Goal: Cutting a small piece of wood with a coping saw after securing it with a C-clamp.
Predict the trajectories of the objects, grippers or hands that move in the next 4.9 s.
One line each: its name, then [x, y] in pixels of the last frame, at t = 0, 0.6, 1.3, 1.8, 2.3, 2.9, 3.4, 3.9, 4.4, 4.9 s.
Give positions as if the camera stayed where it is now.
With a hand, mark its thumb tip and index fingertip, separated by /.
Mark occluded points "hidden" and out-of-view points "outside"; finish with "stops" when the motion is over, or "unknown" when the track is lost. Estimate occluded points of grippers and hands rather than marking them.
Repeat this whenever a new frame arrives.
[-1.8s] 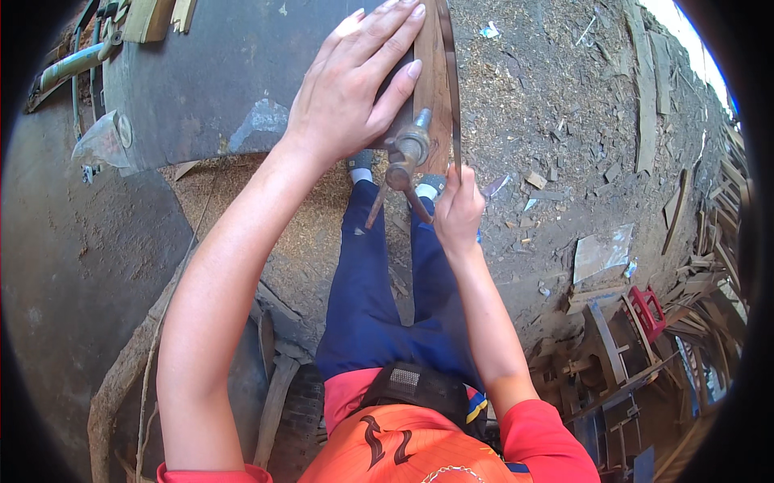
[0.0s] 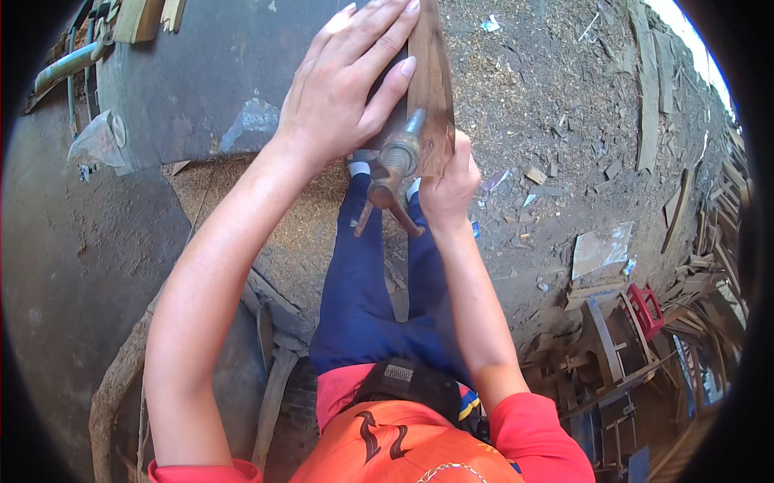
thin metal saw blade: [445, 66] [449, 54] [455, 87] [463, 49] [439, 56] [437, 58] [462, 168] [514, 174] [470, 174] [447, 130]
right hand: [439, 148]/[439, 143] [443, 138]/[444, 132] [445, 160]/[447, 152] [438, 139]/[444, 128] [440, 141]/[441, 134] [444, 149]/[446, 145] [462, 231]/[460, 226] [512, 306]/[540, 256] [478, 335]/[513, 272] [465, 308]/[491, 224]

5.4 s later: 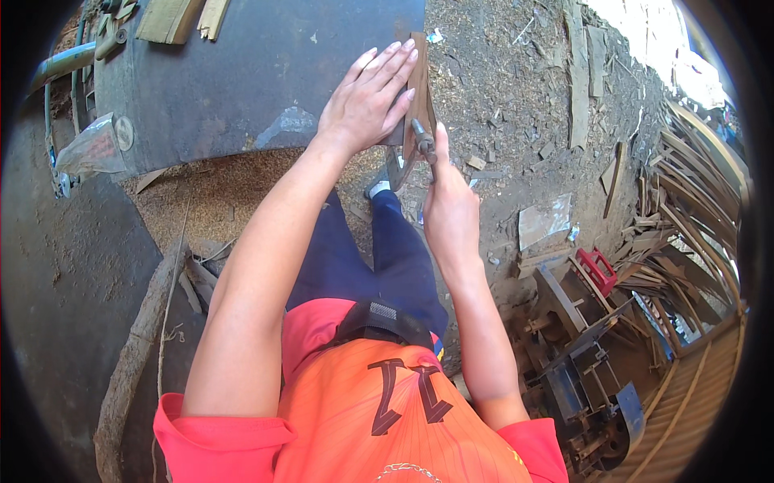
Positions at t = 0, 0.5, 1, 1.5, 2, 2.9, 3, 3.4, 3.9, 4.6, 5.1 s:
thin metal saw blade: [429, 106] [432, 101] [430, 124] [433, 123] [427, 94] [400, 104] [351, 80] [266, 73] stops
metal C-clamp: [422, 144] [422, 144] [422, 144] [422, 144] [422, 144] [422, 144] [422, 144] [422, 144] [422, 144] [422, 144] [421, 128]
left hand: [413, 91]/[419, 51] [416, 91]/[422, 52] [412, 92]/[420, 53] [415, 92]/[421, 53] [412, 92]/[417, 51] [358, 122]/[365, 84] [311, 155]/[313, 120] [199, 196]/[228, 159] outside/[538, 436] [93, 245]/[147, 185] [166, 269]/[212, 237]
right hand: [442, 180]/[451, 124] [437, 190]/[448, 137] [438, 231]/[449, 178] [443, 224]/[453, 169] [432, 185]/[444, 126] [421, 229]/[430, 184] [380, 174]/[403, 127] [158, 348]/[99, 304] [504, 272]/[444, 190] [414, 258]/[442, 221] [410, 148]/[437, 143]

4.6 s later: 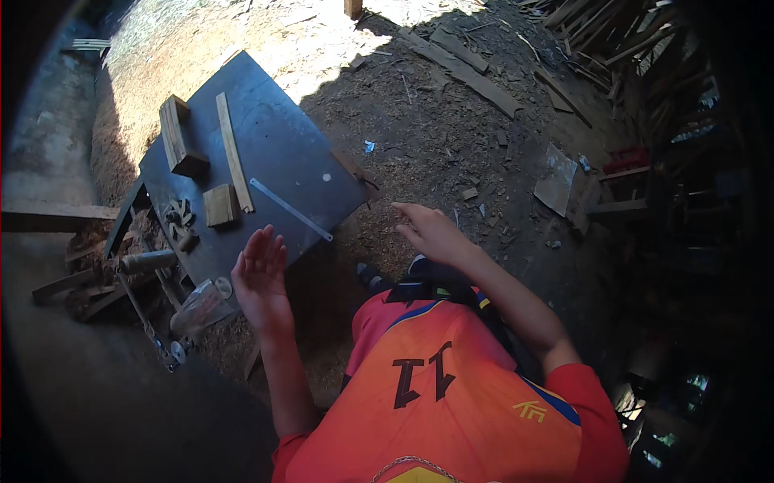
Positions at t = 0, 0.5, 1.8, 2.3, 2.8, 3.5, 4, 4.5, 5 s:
left hand: [240, 257]/[261, 232] [277, 286]/[297, 267] [289, 271]/[307, 259] [310, 256]/[331, 247] [332, 247]/[352, 242] [330, 249]/[348, 245] [348, 223]/[355, 219] [364, 219]/[356, 218] [301, 188]/[296, 189]
right hand: [403, 229]/[400, 204] [371, 196]/[386, 186] [376, 189]/[373, 205] [369, 196]/[365, 208] [368, 203]/[366, 212] [411, 217]/[413, 218] [433, 182]/[435, 183] [446, 172]/[446, 176] [423, 180]/[423, 184]

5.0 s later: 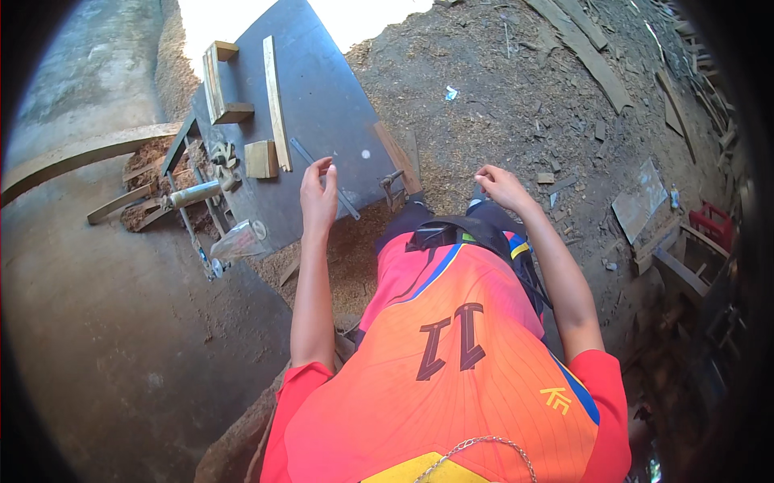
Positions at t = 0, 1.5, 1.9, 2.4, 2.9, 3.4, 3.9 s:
thin metal saw blade: [323, 178] [323, 178] [323, 178] [331, 178] [338, 171] [322, 176] [337, 226]
left hand: [334, 165]/[332, 161] [410, 119]/[407, 129] [410, 117]/[409, 120] [351, 201]/[352, 223] [379, 205]/[387, 221] [359, 212]/[365, 222] [353, 286]/[364, 303]
right hand: [481, 176]/[481, 177] [415, 156]/[422, 164] [411, 150]/[420, 156] [441, 152]/[444, 148] [401, 167]/[395, 145] [398, 170]/[393, 148] [391, 162]/[379, 112]

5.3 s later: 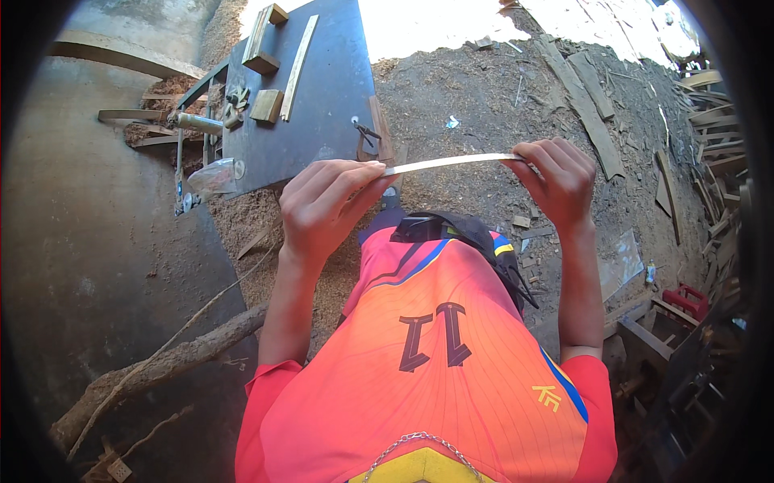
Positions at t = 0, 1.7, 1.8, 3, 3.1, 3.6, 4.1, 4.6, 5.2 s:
thin metal saw blade: [450, 161] [403, 135] [402, 133] [402, 128] [406, 136] [400, 130] [407, 136] [415, 157] [416, 155]
left hand: [387, 178]/[382, 166] [372, 173]/[369, 142] [373, 172]/[369, 141] [398, 164]/[384, 135] [400, 162]/[385, 135] [392, 156]/[386, 139] [384, 152]/[386, 138] stops
right hand: [506, 159]/[524, 155] [421, 172]/[422, 175] [420, 168]/[420, 171] [406, 164]/[405, 158] [408, 168]/[407, 161] [405, 164]/[406, 159] [410, 172]/[410, 166] [415, 183]/[414, 177] [417, 187]/[417, 181]

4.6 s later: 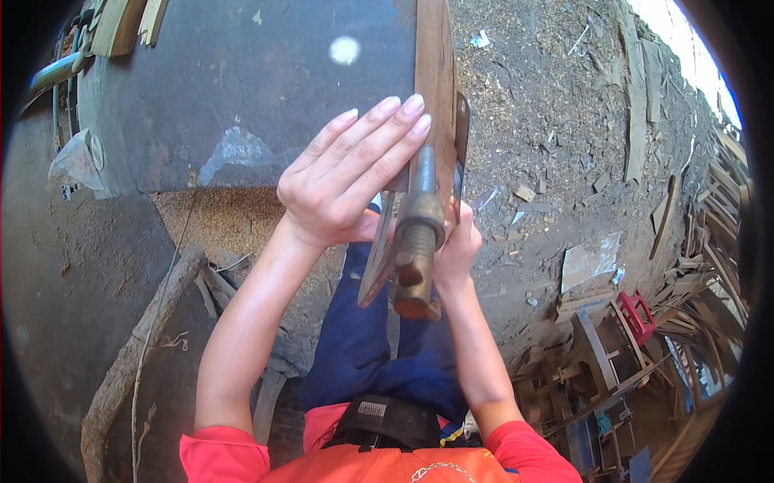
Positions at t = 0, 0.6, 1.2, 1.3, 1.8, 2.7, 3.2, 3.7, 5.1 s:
thin metal saw blade: [461, 151] [460, 140] [471, 87] [474, 92] [471, 103] [484, 95] [491, 101] [494, 137] [469, 101]
left hand: [426, 191]/[420, 114] [415, 187]/[418, 116] [435, 208]/[426, 115] [436, 215]/[426, 119] [442, 216]/[430, 120] [449, 211]/[434, 121] [444, 208]/[436, 119] [445, 224]/[442, 122] [422, 182]/[412, 95]
right hand: [437, 189]/[440, 179] [438, 193]/[441, 185] [444, 183]/[449, 172] [446, 184]/[451, 172] [458, 214]/[461, 205] [456, 206]/[457, 197] [465, 224]/[465, 215] [463, 238]/[473, 225] [464, 202]/[455, 189]

